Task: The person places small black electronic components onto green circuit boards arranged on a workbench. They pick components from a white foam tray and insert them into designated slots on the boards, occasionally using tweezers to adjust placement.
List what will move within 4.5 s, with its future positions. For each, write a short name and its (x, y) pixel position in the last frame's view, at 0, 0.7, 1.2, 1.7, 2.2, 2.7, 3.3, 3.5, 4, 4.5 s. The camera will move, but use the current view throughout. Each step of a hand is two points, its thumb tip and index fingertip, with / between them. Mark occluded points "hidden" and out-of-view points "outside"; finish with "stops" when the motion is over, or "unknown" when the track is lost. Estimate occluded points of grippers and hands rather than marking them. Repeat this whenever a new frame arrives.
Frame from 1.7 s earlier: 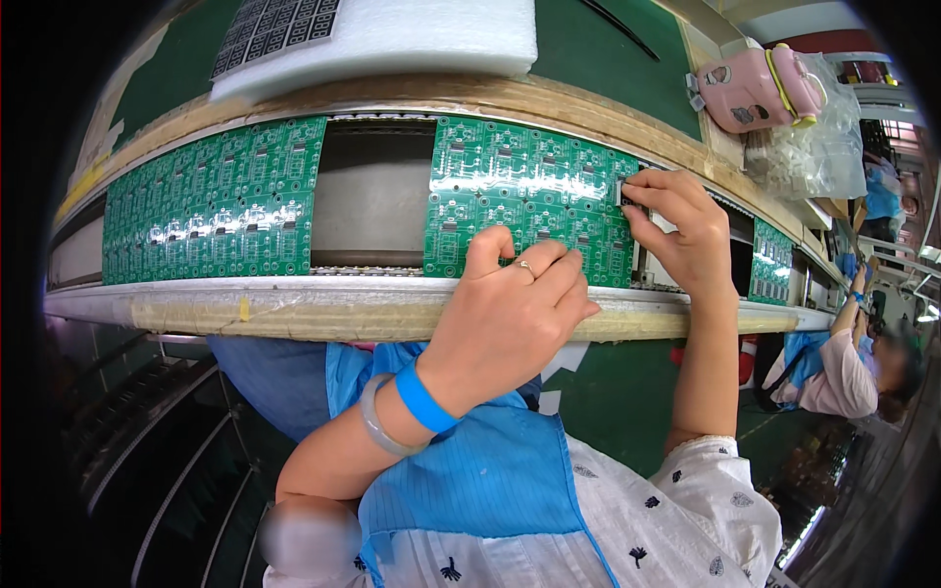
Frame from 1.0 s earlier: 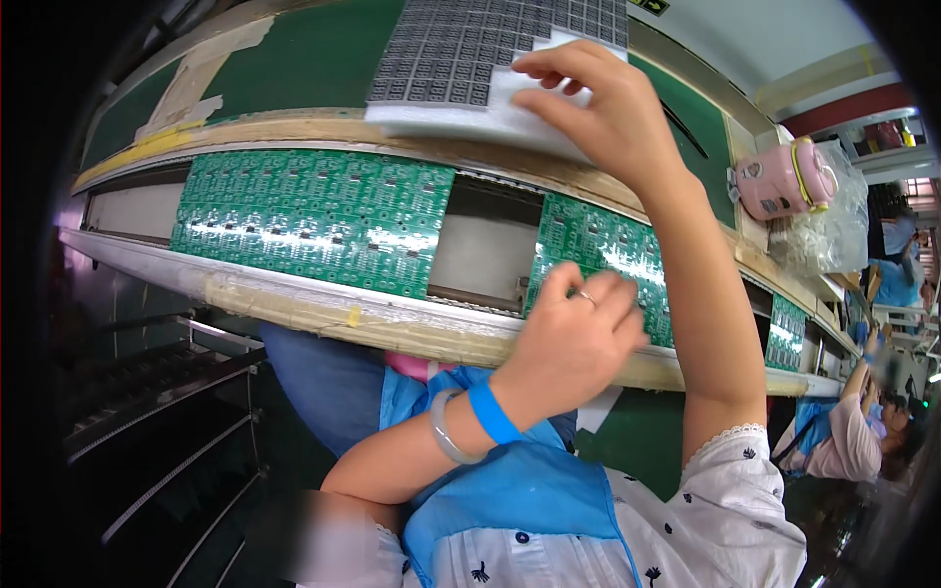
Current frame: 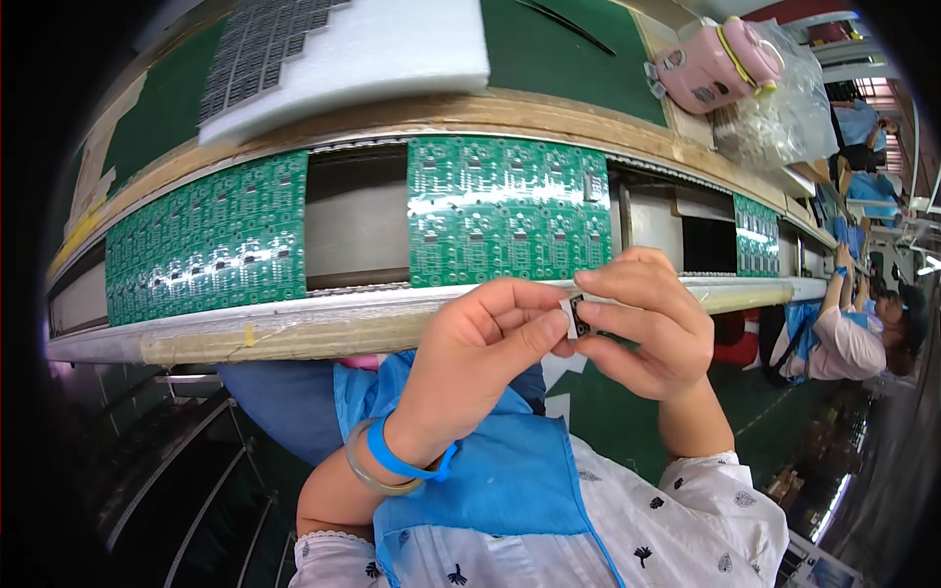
black seven-segment display: (576, 316) (597, 251) (599, 252) hidden hidden hidden (598, 254) stops
black seven-segment display: hidden hidden hidden hidden (289, 77) (341, 116) (589, 213) (576, 181) (563, 182) (563, 182)
left hand: (553, 316)/(566, 294) (552, 318)/(555, 289) (553, 318)/(557, 289) (538, 289)/(536, 250) (364, 176)/(354, 108) (350, 171)/(370, 141) (545, 308)/(537, 283) (530, 303)/(526, 277) stops
right hand: (565, 341)/(581, 309) (606, 269)/(607, 249) (605, 270)/(603, 251) (553, 156)/(548, 128) (286, 90)/(284, 56) (367, 149)/(352, 112) (586, 240)/(589, 215) (584, 198)/(581, 175) (569, 200)/(567, 181) (571, 200)/(570, 180)

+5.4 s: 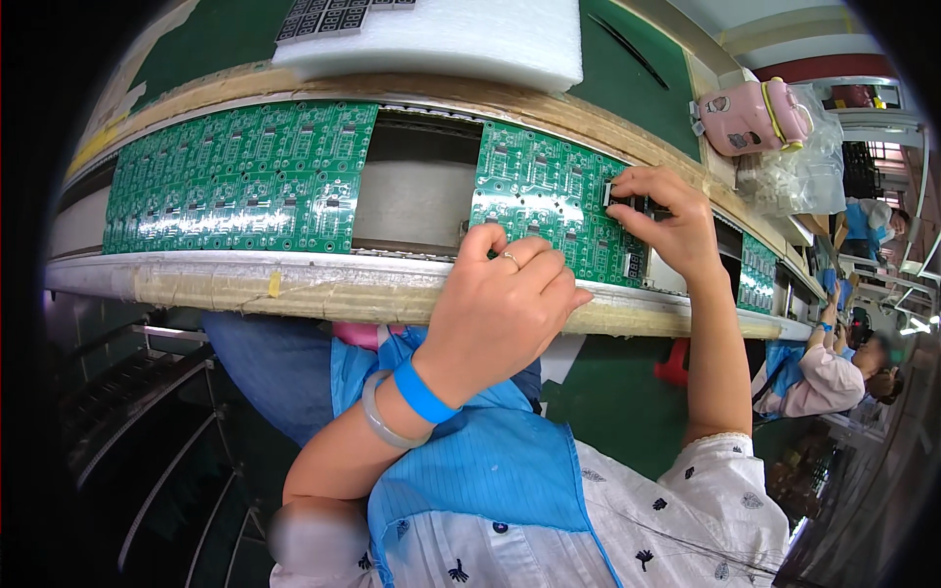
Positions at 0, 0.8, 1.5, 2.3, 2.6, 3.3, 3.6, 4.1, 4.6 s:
black seven-segment display: (613, 196) (615, 194) (612, 192) (614, 191) (595, 200) stops
black metal tweezers: (631, 50) (631, 50) (631, 50) (623, 43) (699, 156) (670, 244) (644, 229) (624, 224) (636, 230)
left hand: (571, 298)/(558, 284) (571, 300)/(559, 286) (570, 299)/(559, 284) (596, 193)/(606, 171) (565, 210)/(587, 189) stops
right hand: (615, 212)/(618, 190) (617, 212)/(619, 192) (613, 210)/(616, 186) (641, 64)/(639, 54) (706, 201)/(697, 179) (678, 257)/(671, 227) (659, 260)/(654, 226) (644, 270)/(635, 234) (658, 277)/(652, 246)

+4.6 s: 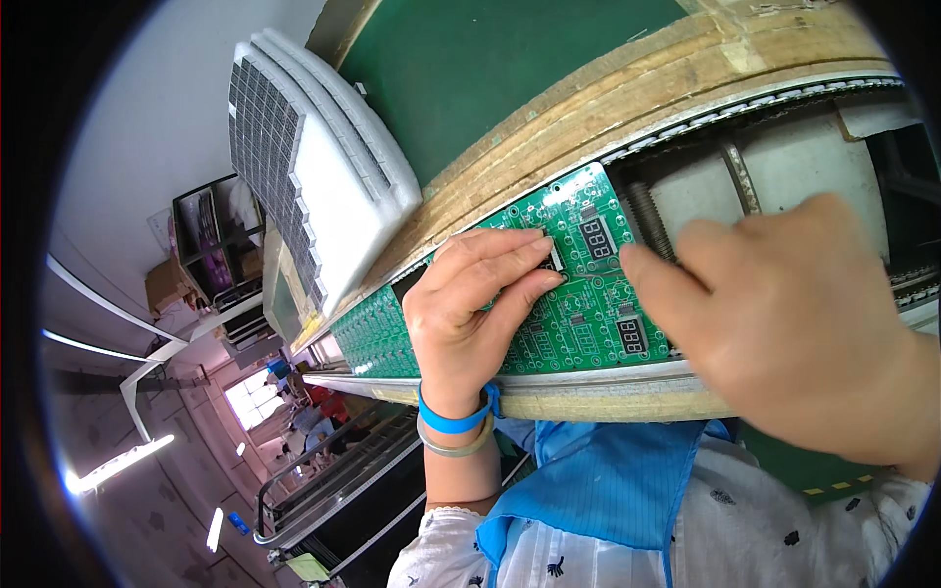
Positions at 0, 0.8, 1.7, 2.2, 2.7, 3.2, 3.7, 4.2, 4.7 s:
black metal tweezers: (617, 270) (602, 223) (598, 227) (604, 224) (820, 158) (662, 276) (669, 304) (670, 302) (513, 5)
left hand: (550, 277)/(541, 246) (546, 283)/(534, 251) (539, 280)/(541, 252) (553, 280)/(541, 238) (543, 329)/(520, 296) (606, 370)/(577, 312) (611, 374)/(580, 313) (611, 374)/(581, 316) (589, 366)/(557, 311)
right hand: (705, 321)/(680, 266) (647, 289)/(667, 252) (637, 276)/(664, 251) (658, 273)/(677, 245) (679, 145)/(652, 141) (620, 259)/(580, 223) (631, 239)/(576, 226) (624, 254)/(578, 230) (532, 20)/outside

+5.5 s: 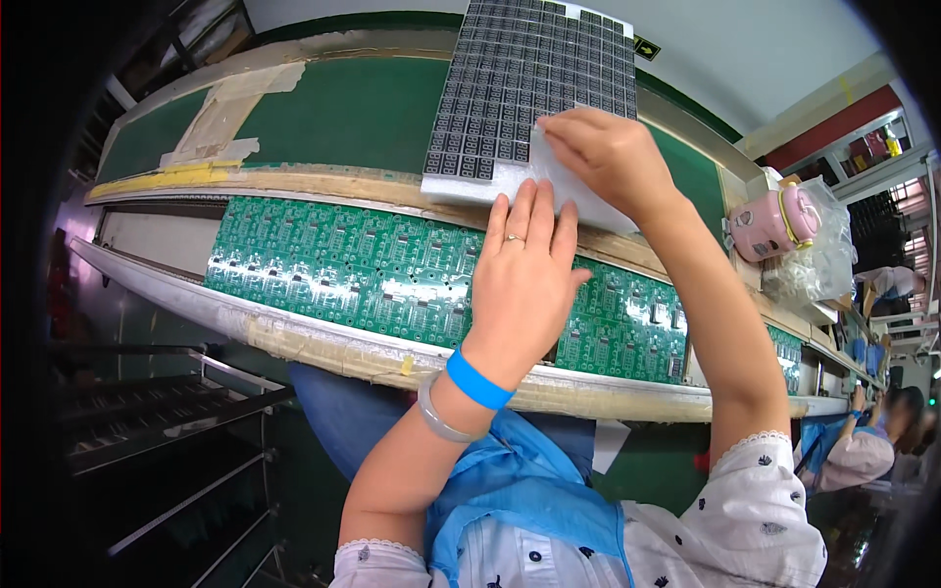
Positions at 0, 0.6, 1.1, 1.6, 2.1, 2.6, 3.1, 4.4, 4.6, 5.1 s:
black seven-segment display: (543, 129) (632, 442) (663, 361) (653, 360) (650, 359) (653, 361) (636, 362) (623, 360) (624, 361) (631, 360)
left hand: (582, 268)/(573, 204) (623, 439)/(631, 434) (609, 403)/(607, 381) (597, 398)/(598, 379) (597, 395)/(598, 380) (637, 378)/(653, 362) (625, 375)/(640, 362) (610, 370)/(631, 360) (611, 370)/(632, 360) (619, 371)/(638, 363)
right hand: (552, 140)/(543, 119) (628, 456)/(640, 436) (667, 373)/(668, 360) (659, 374)/(659, 361) (657, 374)/(658, 361) (685, 359)/(691, 331) (671, 370)/(675, 338) (674, 372)/(683, 345) stops

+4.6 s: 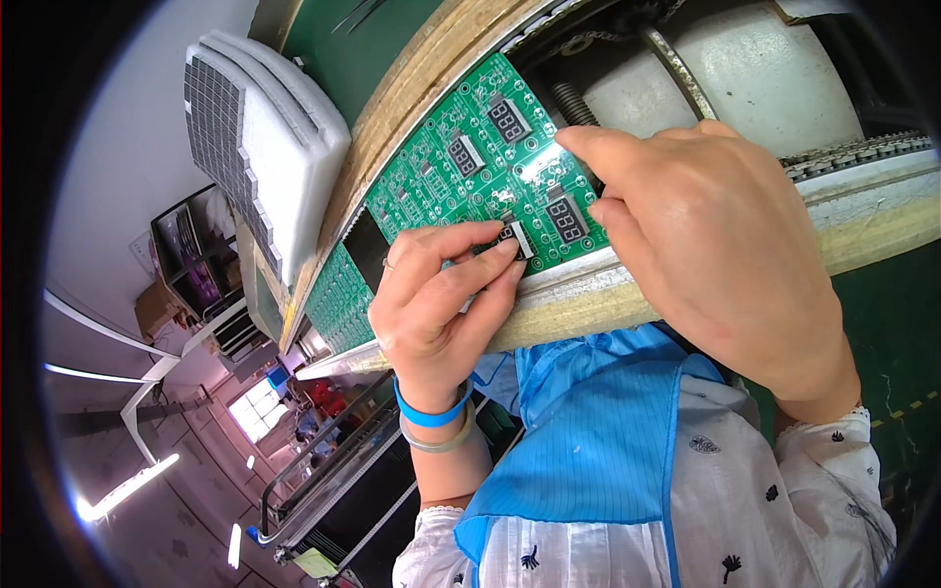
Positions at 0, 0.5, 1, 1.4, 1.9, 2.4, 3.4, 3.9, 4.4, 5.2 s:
black seven-segment display: (515, 243) (518, 239) (522, 236) (524, 235) (525, 233) (529, 241) (522, 243) (528, 240) (536, 230) (521, 242)
black metal tweezers: (365, 12) (365, 12) (365, 12) (365, 12) outside (485, 54) (550, 223) (556, 212) outside hidden
left hand: (510, 264)/(505, 246) (516, 262)/(512, 247) (520, 259)/(516, 245) (524, 259)/(520, 246) (524, 256)/(523, 242) (574, 314)/(526, 251) (575, 315)/(516, 249) (580, 316)/(528, 249) (577, 301)/(538, 239) (391, 202)/(303, 186)
right hand: (617, 207)/(579, 148) (621, 200)/(581, 143) (628, 198)/(581, 140) (631, 198)/(586, 138) outside (557, 148)/(526, 118) (621, 219)/(602, 178) (616, 189)/(584, 160) outside (278, 148)/(267, 137)

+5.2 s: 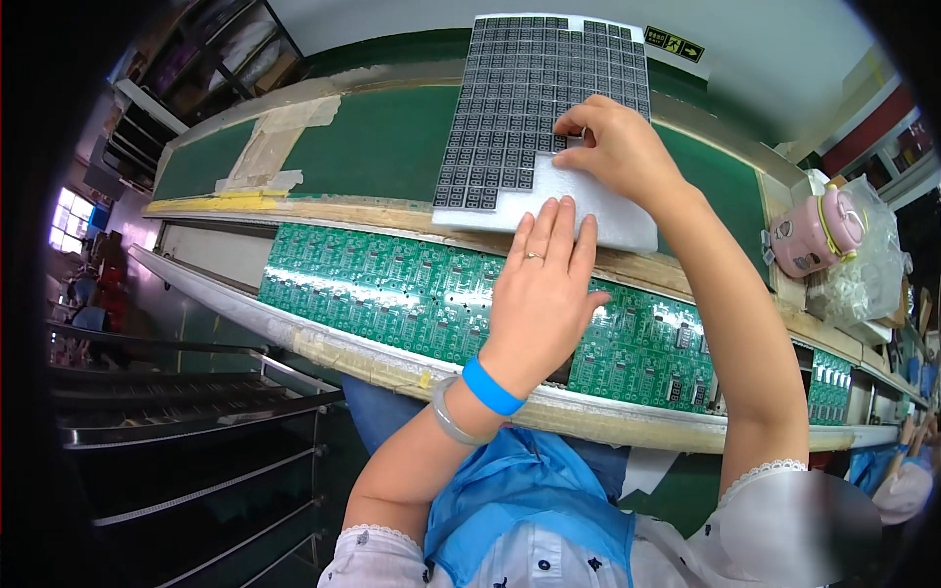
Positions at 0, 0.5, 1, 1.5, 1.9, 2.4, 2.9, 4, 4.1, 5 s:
black seven-segment display: (562, 143) (559, 181) (553, 236) (614, 303) (669, 324) (659, 331) (657, 329) (663, 332) (664, 331) (650, 326)
left hand: (598, 296)/(591, 219) (574, 235)/(565, 203) (572, 234)/(568, 212) (613, 262)/(639, 263) (653, 312)/(655, 304) (616, 402)/(608, 385) (616, 401)/(608, 384) (634, 360)/(638, 343) (644, 344)/(651, 327) (630, 333)/(640, 321)
right hand: (562, 152)/(562, 132) (588, 163)/(585, 151) (579, 139)/(587, 119) (629, 307)/(636, 294) (677, 330)/(686, 312) (670, 341)/(668, 325) (670, 340)/(669, 324) (732, 329)/(738, 315) (717, 348)/(725, 325) (703, 370)/(717, 329)

